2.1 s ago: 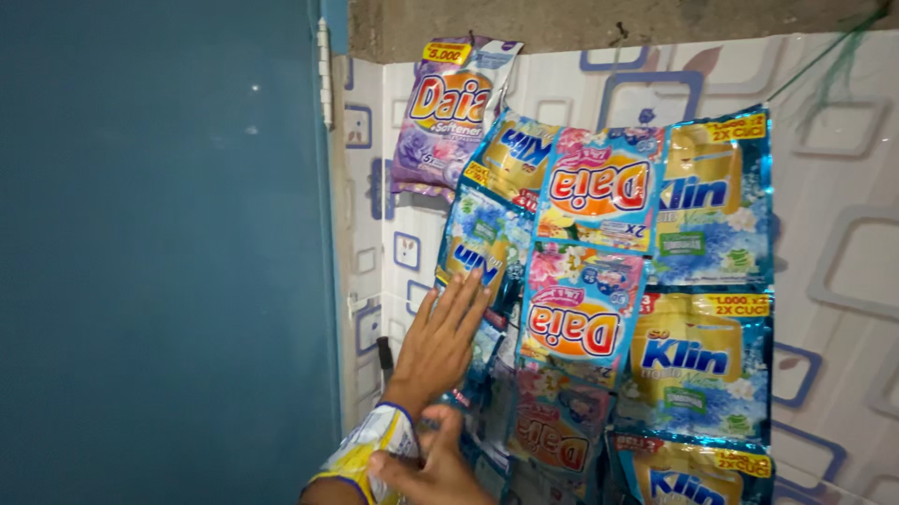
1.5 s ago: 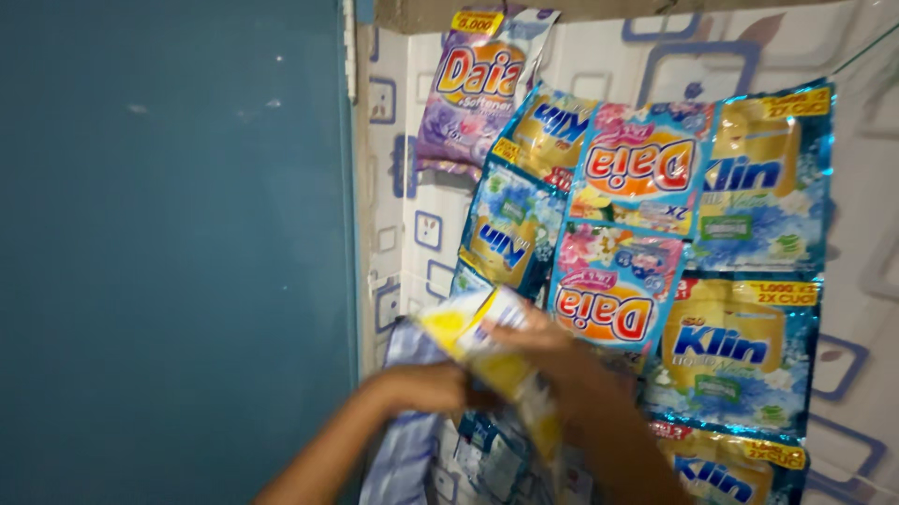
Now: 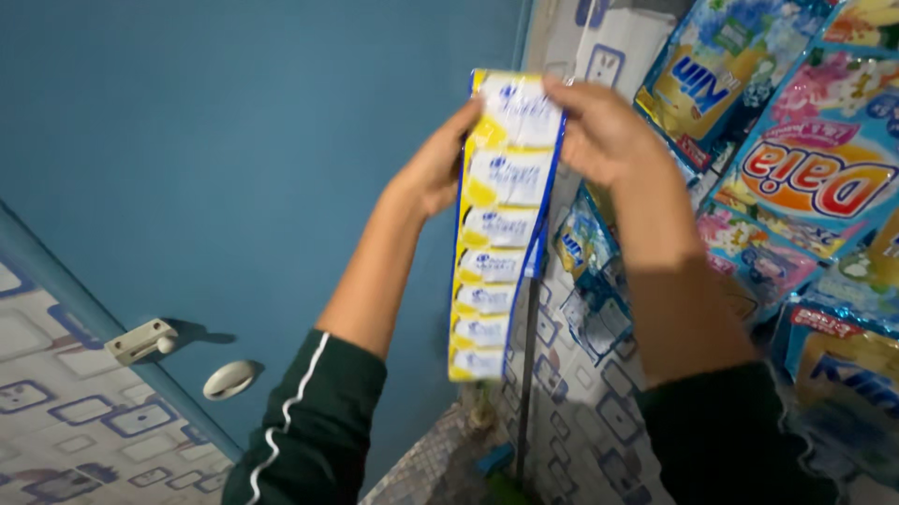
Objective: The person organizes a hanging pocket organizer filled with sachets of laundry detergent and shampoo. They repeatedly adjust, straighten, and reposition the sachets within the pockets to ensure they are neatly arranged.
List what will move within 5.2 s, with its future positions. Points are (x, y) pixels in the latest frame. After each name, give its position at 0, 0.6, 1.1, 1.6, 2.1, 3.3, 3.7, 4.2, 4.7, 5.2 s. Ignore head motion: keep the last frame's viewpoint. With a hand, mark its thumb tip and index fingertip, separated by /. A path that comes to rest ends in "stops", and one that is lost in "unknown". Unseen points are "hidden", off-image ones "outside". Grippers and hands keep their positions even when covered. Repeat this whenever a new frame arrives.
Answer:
yellow and white Head & Shoulders sachet strip: (499, 224) (474, 278) (483, 250) (486, 218) (584, 187) outside outside outside outside outside
left hand: (480, 94)/(524, 111) (462, 162)/(476, 166) (475, 138)/(480, 116) (485, 138)/(488, 113) (591, 175)/(581, 120) outside outside outside outside outside
right hand: (552, 81)/(528, 89) (495, 255)/(475, 247) (536, 169)/(503, 163) (520, 139)/(506, 128) (656, 12)/(636, 9) unknown

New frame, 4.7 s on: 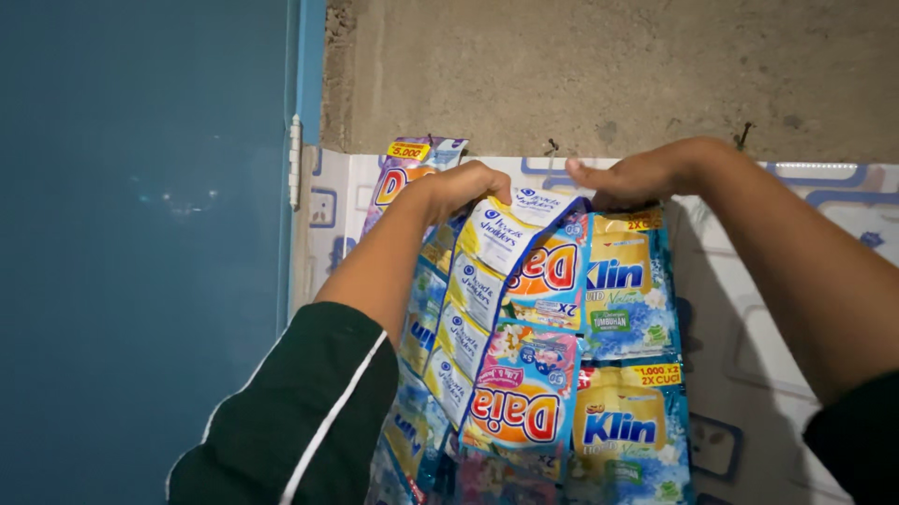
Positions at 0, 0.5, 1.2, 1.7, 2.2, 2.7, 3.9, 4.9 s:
yellow and white Head & Shoulders sachet strip: (485, 274) (487, 298) (659, 322) (717, 295) (678, 343) (760, 296) (764, 429) (764, 429)
pink Daia detergent sachet strip: (523, 390) (523, 390) (523, 390) (523, 390) (523, 390) (523, 390) (514, 441) (517, 411)
blue and gold Klin detergent sachet strip: (419, 330) (419, 330) (419, 330) (419, 330) (419, 330) (419, 330) (419, 330) (437, 363)
left hand: (509, 198)/(511, 209) (519, 204)/(519, 224) (595, 173)/(592, 216) (632, 208)/(604, 230) (647, 205)/(627, 239) (632, 209)/(589, 229) (489, 401)/(494, 398) (427, 294)/(423, 307)
right hand: (569, 173)/(597, 218) (552, 187)/(575, 219) (657, 184)/(657, 206) (671, 204)/(703, 195) (662, 236)/(657, 247) (731, 203)/(772, 184) (547, 433)/(540, 429) (487, 285)/(495, 259)

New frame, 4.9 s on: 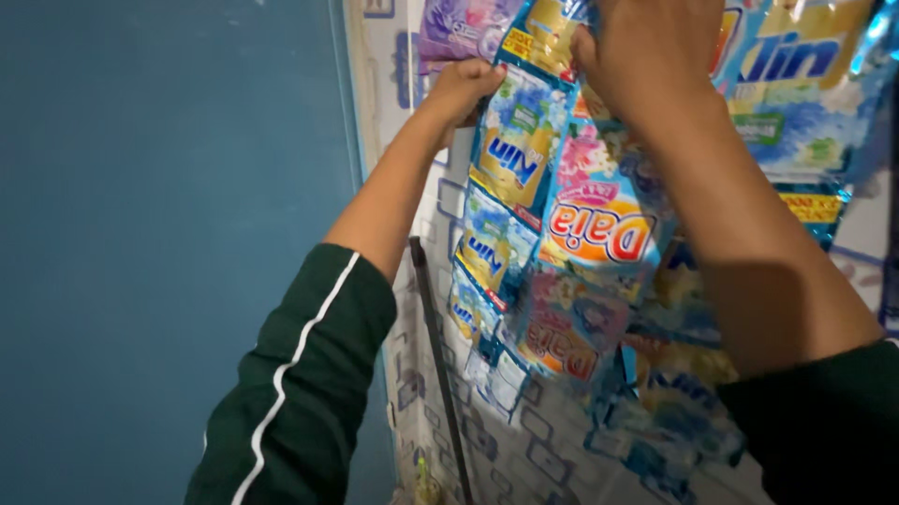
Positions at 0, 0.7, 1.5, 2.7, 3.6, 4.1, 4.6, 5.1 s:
pink Daia detergent sachet strip: (604, 210) (604, 210) (604, 210) (607, 218) (565, 185) (583, 213) stops
blue and gold Klin detergent sachet strip: (780, 224) (780, 224) (780, 224) (708, 274) (847, 245) (675, 261) (641, 263) (651, 255)
blue and gold Klin detergent sachet strip: (513, 147) (488, 117) (510, 127) (525, 146) stops
pink Daia detergent sachet strip: hidden hidden hidden hidden (683, 293) (707, 296) (729, 298) (734, 309)
left hand: (503, 74)/(498, 92) (473, 27)/(477, 43) (487, 29)/(481, 50) (579, 253)/(578, 242) (532, 220)/(501, 209) (629, 296)/(608, 269) (598, 297)/(589, 286) (588, 401)/(562, 377)
right hand: (582, 44)/(598, 1) (519, 7)/outside (540, 36)/outside (715, 287)/(749, 300) outside (738, 323)/(737, 305) (677, 387)/(684, 359) (615, 393)/(600, 366)

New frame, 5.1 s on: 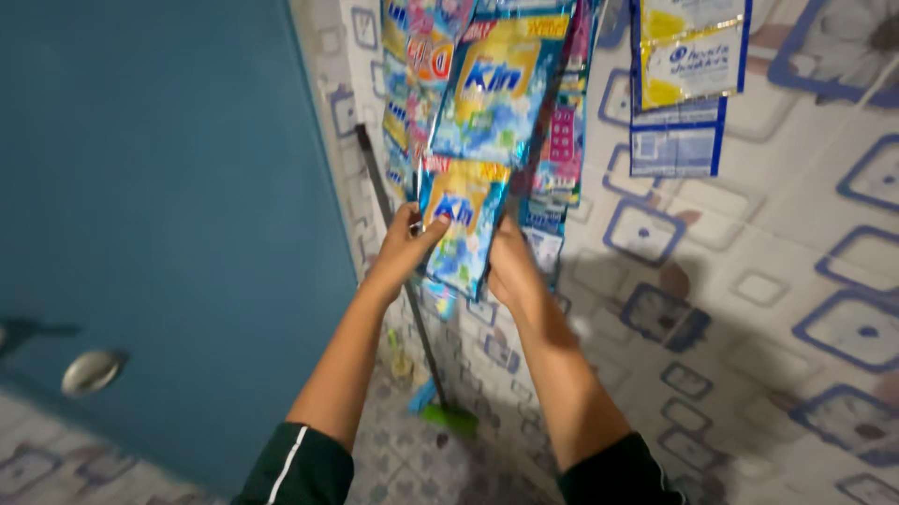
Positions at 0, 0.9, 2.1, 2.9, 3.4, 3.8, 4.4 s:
blue and gold Klin detergent sachet strip: (492, 91) (472, 106) (479, 101) (479, 101) (469, 104) (552, 135) (523, 152)
pink Daia detergent sachet strip: (562, 133) (553, 144) (572, 117) (517, 118) (529, 106) (525, 126) (534, 130)
left hand: (448, 221)/(437, 211) (418, 260)/(421, 256) (563, 195)/(549, 174) (447, 210)/(455, 196) (450, 209)/(456, 190) (488, 218)/(459, 212) (552, 277)/(563, 277)
right hand: (472, 215)/(465, 198) (569, 212)/(571, 187) (595, 197)/(575, 186) (551, 227)/(547, 201) (536, 238)/(538, 226) (640, 232)/(629, 213) (626, 243)/(617, 218)

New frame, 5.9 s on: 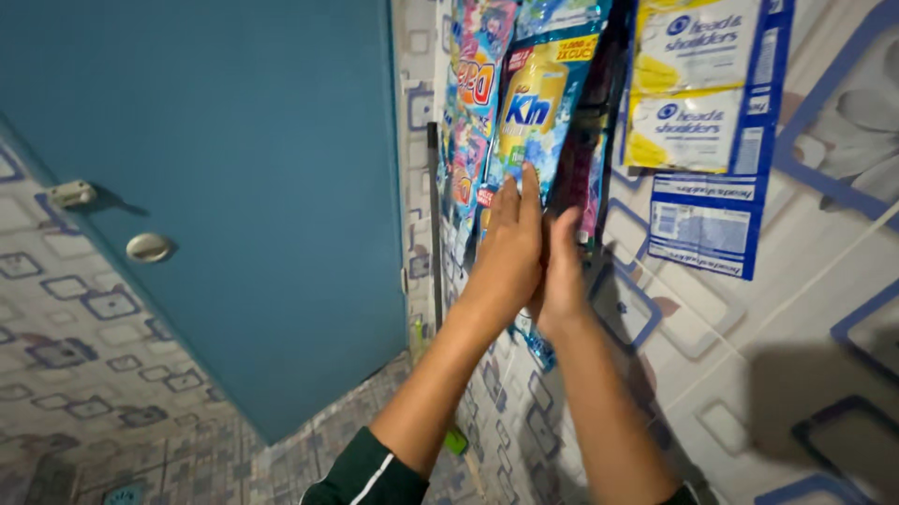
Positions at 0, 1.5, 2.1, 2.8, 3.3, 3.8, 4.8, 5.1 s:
yellow and white Head & Shoulders sachet strip: (695, 77) (695, 77) (695, 77) outside outside outside outside outside
blue and gold Klin detergent sachet strip: (534, 119) (552, 116) (566, 100) stops
left hand: (534, 233)/(524, 169) (489, 282)/(490, 269) (587, 172)/(570, 138) outside outside outside outside outside
right hand: (565, 220)/(512, 205) (529, 264)/(532, 266) (755, 148)/(776, 106) (670, 52)/outside outside outside outside outside

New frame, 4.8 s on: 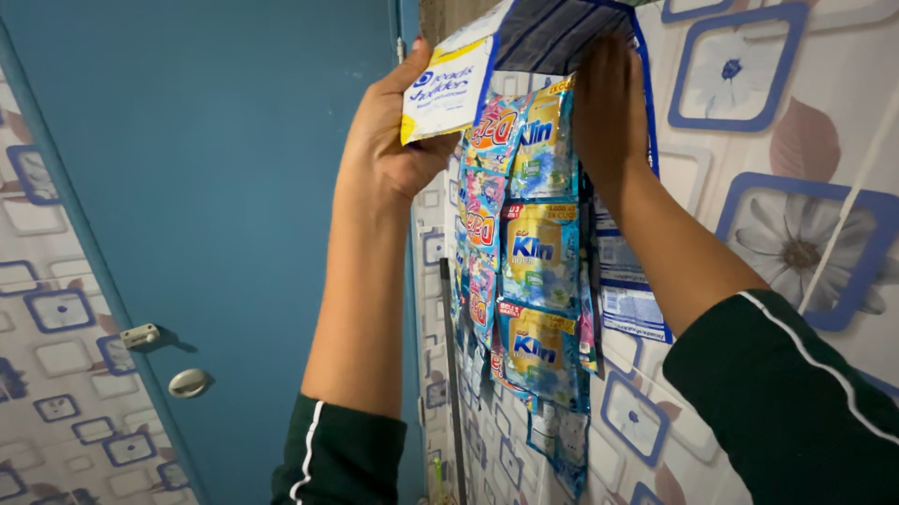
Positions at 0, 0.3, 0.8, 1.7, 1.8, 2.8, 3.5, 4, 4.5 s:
yellow and white Head & Shoulders sachet strip: (520, 49) (498, 57) (503, 71) (604, 226) (607, 232) (592, 195) stops
pink Daia detergent sachet strip: (480, 222) (480, 222) (480, 222) (480, 222) (480, 222) (472, 214) (494, 209) (454, 196) (463, 205)
blue and gold Klin detergent sachet strip: (541, 252) (541, 252) (541, 252) (541, 252) (541, 252) (516, 242) (529, 218) (506, 225) (506, 225)
left hand: (414, 42)/(438, 58) (420, 33)/(451, 43) (450, 23)/(489, 34) (575, 274)/(587, 275) (579, 284)/(588, 285) (559, 353)/(550, 323) (479, 282)/(462, 267) (449, 298)/(455, 288) (450, 318)/(451, 308)
right hand: (584, 96)/(594, 51) (588, 94)/(593, 49) (589, 98)/(590, 43) (646, 211)/(639, 201) (638, 247)/(624, 242) (499, 322)/(492, 309) (502, 297)/(519, 294) (468, 277)/(483, 275) (458, 326)/(466, 319)

